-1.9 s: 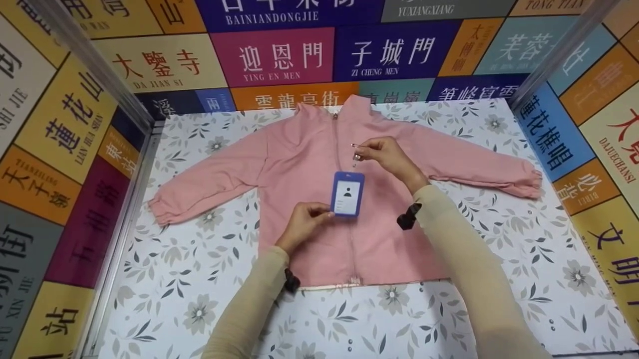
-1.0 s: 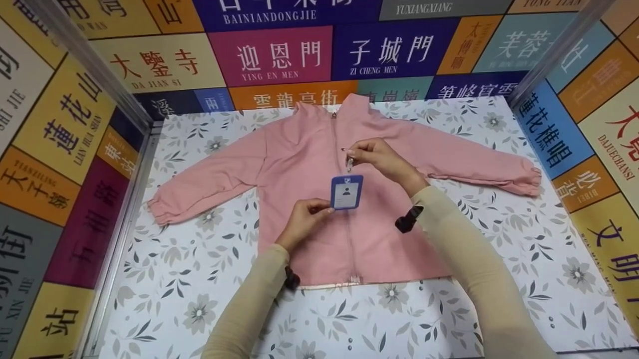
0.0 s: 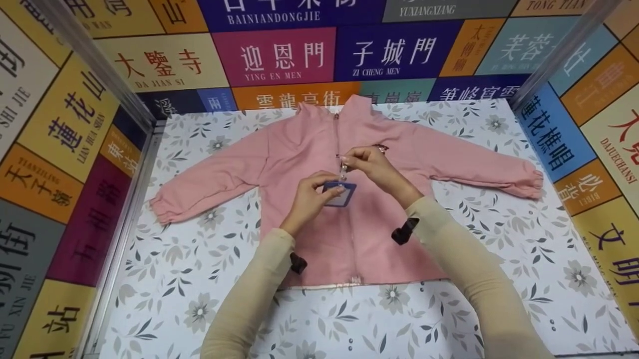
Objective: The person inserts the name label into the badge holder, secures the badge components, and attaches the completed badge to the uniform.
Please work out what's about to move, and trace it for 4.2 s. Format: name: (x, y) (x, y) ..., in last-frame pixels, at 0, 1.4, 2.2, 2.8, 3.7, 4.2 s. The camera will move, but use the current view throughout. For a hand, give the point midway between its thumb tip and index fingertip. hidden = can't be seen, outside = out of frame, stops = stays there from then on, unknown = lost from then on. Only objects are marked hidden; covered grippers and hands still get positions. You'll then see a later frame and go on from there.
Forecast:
blue badge holder with metal pin clip: (338, 193) (332, 204) (325, 200) (320, 198) (317, 202) (317, 203)
left hand: (350, 179) (342, 177) (325, 170) (298, 157) stops
right hand: (348, 158) (337, 157) (330, 156) (326, 154) (323, 159) (321, 159)

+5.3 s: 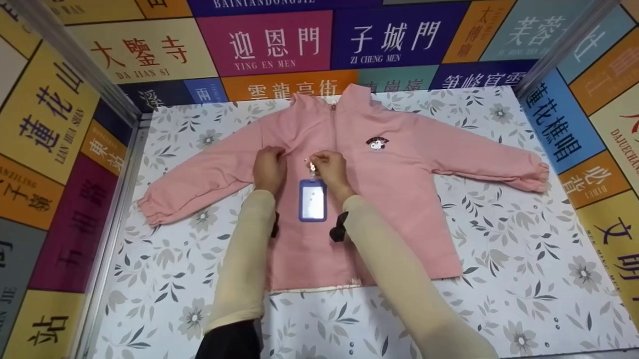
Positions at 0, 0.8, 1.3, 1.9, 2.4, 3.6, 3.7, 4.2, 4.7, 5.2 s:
blue badge holder with metal pin clip: (312, 199) (304, 199) (305, 198) (304, 196) (304, 197) (301, 193) (301, 194) (299, 193) (295, 192) (293, 192)
right hand: (317, 154) (307, 151) (307, 151) (306, 153) (306, 153) (303, 149) (304, 150) (303, 150) (302, 142) (300, 147)

